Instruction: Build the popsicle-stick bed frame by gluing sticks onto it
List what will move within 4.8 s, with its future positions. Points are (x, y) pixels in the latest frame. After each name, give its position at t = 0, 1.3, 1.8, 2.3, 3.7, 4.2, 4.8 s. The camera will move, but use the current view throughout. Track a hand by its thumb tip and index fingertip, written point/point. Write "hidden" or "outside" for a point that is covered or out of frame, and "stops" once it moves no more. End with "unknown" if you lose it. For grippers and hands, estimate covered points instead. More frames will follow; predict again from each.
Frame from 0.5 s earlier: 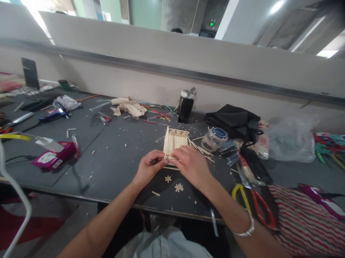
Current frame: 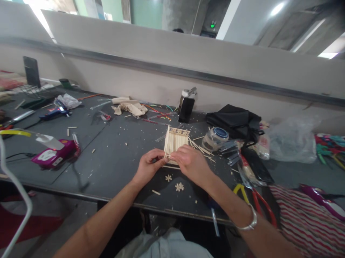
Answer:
scissors with yellow and red handles: (247, 188) (248, 189) (250, 192) hidden (211, 174) stops
left hand: (168, 159)/(169, 158) (169, 160)/(168, 157) (168, 160)/(168, 156) (165, 163)/(162, 151) (195, 165)/(196, 168) stops
right hand: (174, 156)/(172, 160) (243, 192)/(240, 188) (250, 202)/(252, 189) unknown

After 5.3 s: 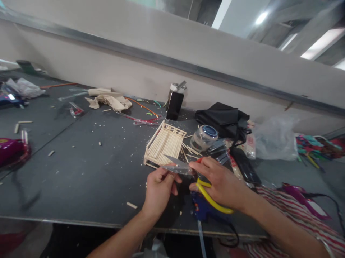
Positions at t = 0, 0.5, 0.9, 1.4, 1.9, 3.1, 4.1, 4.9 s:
left hand: (177, 170)/(179, 168) (176, 170)/(179, 169) (176, 169)/(179, 171) (176, 170)/(179, 171) (177, 169)/(178, 175) (176, 171)/(177, 167) (177, 169)/(179, 170) (166, 171)/(164, 162)
right hand: (191, 186)/(189, 168) (200, 178)/(187, 166) (202, 176)/(188, 166) (202, 176)/(189, 166) (200, 175)/(189, 166) (200, 174)/(186, 163) (202, 173)/(189, 164) (197, 171)/(188, 160)

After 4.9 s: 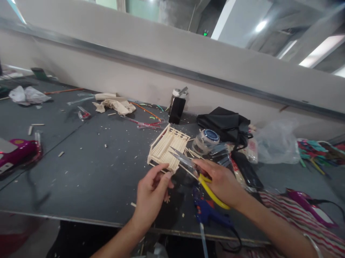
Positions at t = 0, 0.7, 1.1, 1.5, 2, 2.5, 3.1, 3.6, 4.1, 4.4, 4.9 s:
scissors with yellow and red handles: (198, 173) (187, 177) (186, 176) (184, 175) (185, 174) (188, 171) (185, 174) (182, 183) (179, 188) (179, 185) (180, 185)
left hand: (169, 172)/(167, 164) (155, 157)/(156, 156) (156, 157)/(156, 155) (155, 157)/(157, 157) stops
right hand: (199, 173)/(190, 162) (194, 181)/(186, 172) (193, 179)/(184, 171) (193, 178)/(183, 169) (193, 177)/(183, 168) (194, 173)/(187, 168) (193, 177)/(186, 171) (192, 183)/(186, 170) (186, 192)/(181, 186) (187, 190)/(179, 178) (185, 191)/(179, 187)

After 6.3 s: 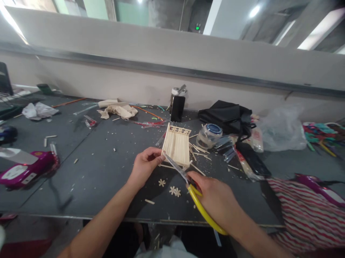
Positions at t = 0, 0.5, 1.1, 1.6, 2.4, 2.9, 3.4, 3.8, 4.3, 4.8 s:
scissors with yellow and red handles: (189, 182) (188, 183) (191, 183) (191, 183) (202, 180) (193, 181) (185, 177) stops
right hand: (194, 186)/(187, 182) (191, 187)/(185, 184) (188, 187)/(185, 189) (190, 189)/(186, 189) (191, 183)/(189, 188) (195, 185)/(190, 179) (191, 183)/(185, 177) (193, 184)/(185, 179) (193, 183)/(186, 177) (193, 181)/(187, 175)

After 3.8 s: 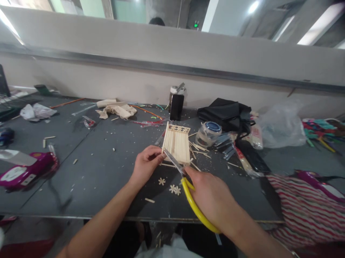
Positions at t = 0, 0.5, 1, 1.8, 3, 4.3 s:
scissors with yellow and red handles: (184, 176) (185, 175) (186, 175) (186, 172) (187, 173) (184, 169)
right hand: (192, 182)/(185, 177) (193, 181)/(185, 175) (192, 179)/(186, 174) (185, 182)/(180, 179) (194, 179)/(186, 173) (190, 176)/(183, 171)

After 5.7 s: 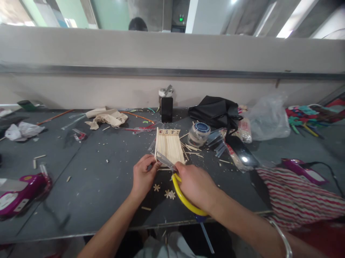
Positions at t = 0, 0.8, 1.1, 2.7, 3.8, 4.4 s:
scissors with yellow and red handles: (175, 172) (176, 172) (214, 177) (214, 180) stops
blue hot glue gun: hidden (201, 214) (201, 214) (203, 194) (161, 191) (148, 193)
right hand: (184, 175)/(178, 174) (183, 175)/(178, 175) (213, 180)/(209, 170) (222, 193)/(212, 192) (183, 187)/(181, 184) (177, 187)/(177, 181)

